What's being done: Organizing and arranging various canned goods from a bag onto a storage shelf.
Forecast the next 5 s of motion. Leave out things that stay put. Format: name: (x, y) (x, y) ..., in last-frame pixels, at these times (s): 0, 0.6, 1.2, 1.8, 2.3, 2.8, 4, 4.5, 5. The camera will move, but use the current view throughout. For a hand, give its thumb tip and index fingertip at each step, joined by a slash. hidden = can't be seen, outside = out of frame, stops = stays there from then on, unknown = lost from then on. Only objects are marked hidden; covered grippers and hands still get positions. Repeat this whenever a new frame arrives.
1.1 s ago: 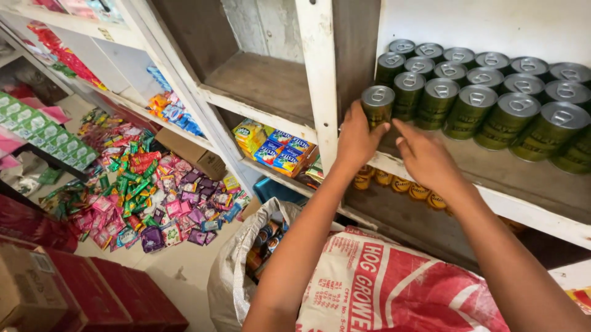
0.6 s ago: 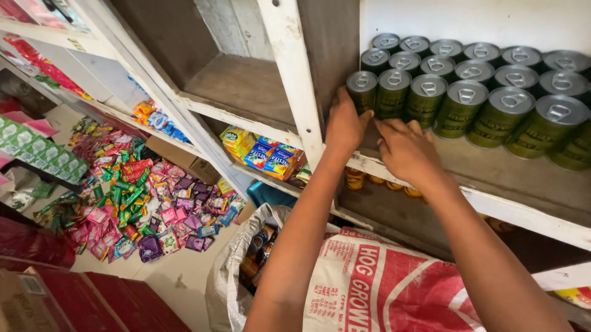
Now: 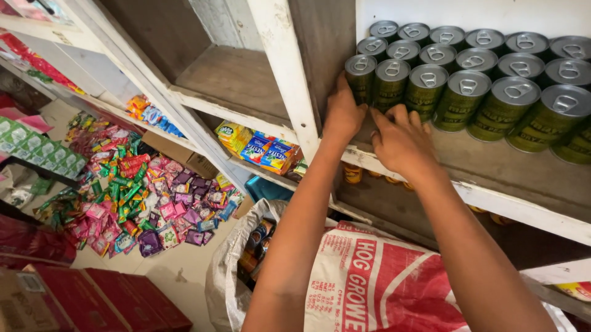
green can with silver pull-tab lid: hidden hidden hidden hidden (271, 286) (307, 298) (360, 303) (568, 216) outside
left hand: (364, 106)/(344, 76) (295, 278)/(286, 261) (256, 276)/(255, 275) (249, 282)/(249, 289) (285, 292)/(265, 275) (322, 305)/(304, 281) (376, 326)/(360, 281) outside/(565, 179) outside
right hand: (373, 136)/(374, 116) (408, 141)/(401, 133) outside (281, 321)/(274, 309) (281, 298)/(283, 274) (297, 296)/(297, 275) (372, 307)/(361, 273) unknown

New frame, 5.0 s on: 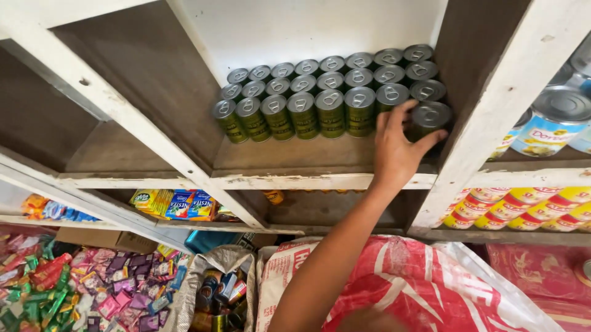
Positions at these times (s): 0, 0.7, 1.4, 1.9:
left hand: (445, 136)/(413, 104) (424, 145)/(406, 115) (285, 275)/(282, 271) (230, 318)/(223, 308)

